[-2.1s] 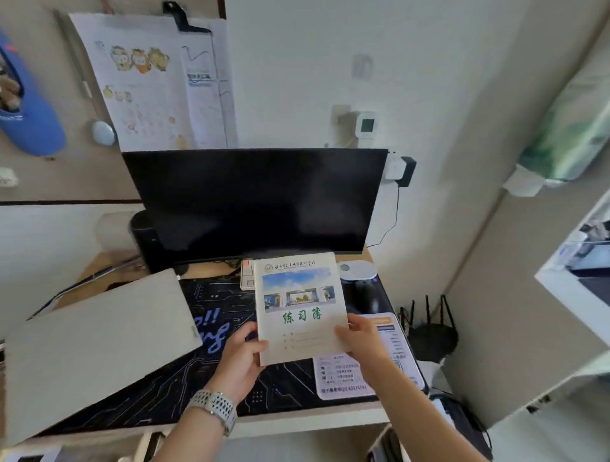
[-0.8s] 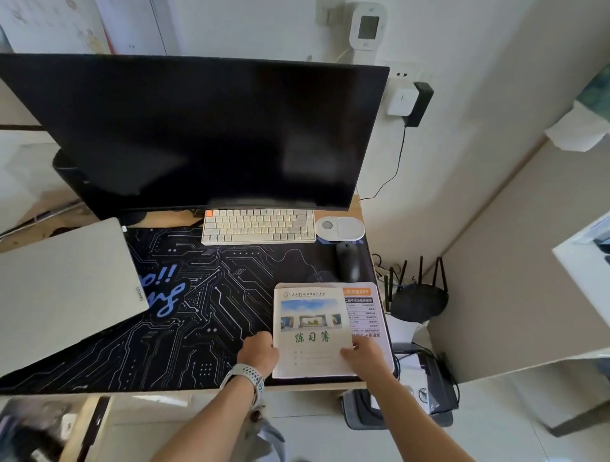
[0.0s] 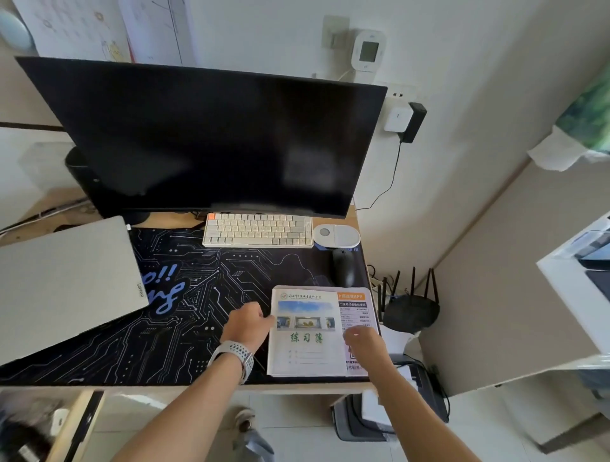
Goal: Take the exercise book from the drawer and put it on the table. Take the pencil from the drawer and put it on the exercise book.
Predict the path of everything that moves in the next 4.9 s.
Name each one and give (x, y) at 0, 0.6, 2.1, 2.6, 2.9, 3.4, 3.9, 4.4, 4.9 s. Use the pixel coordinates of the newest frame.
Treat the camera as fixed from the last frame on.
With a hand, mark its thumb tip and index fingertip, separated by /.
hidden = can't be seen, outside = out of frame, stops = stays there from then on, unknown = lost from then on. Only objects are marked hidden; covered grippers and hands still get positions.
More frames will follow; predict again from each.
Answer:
left hand: (270, 315)/(260, 324) (252, 191)/(259, 207) outside outside outside outside outside outside outside
right hand: (347, 337)/(341, 341) (459, 184)/(447, 150) outside outside outside outside outside outside outside

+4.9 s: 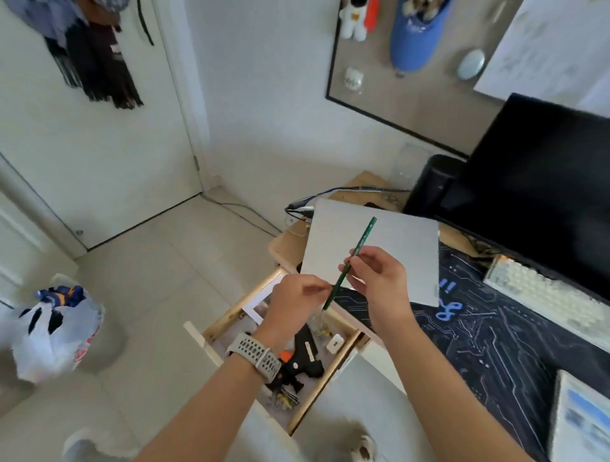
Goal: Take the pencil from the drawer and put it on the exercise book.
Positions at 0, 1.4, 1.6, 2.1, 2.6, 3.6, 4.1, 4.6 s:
green pencil: (350, 263) outside outside outside outside outside outside outside
left hand: (328, 294)/(337, 291) outside outside outside outside outside outside outside
right hand: (355, 260)/(351, 255) outside outside outside outside outside outside outside

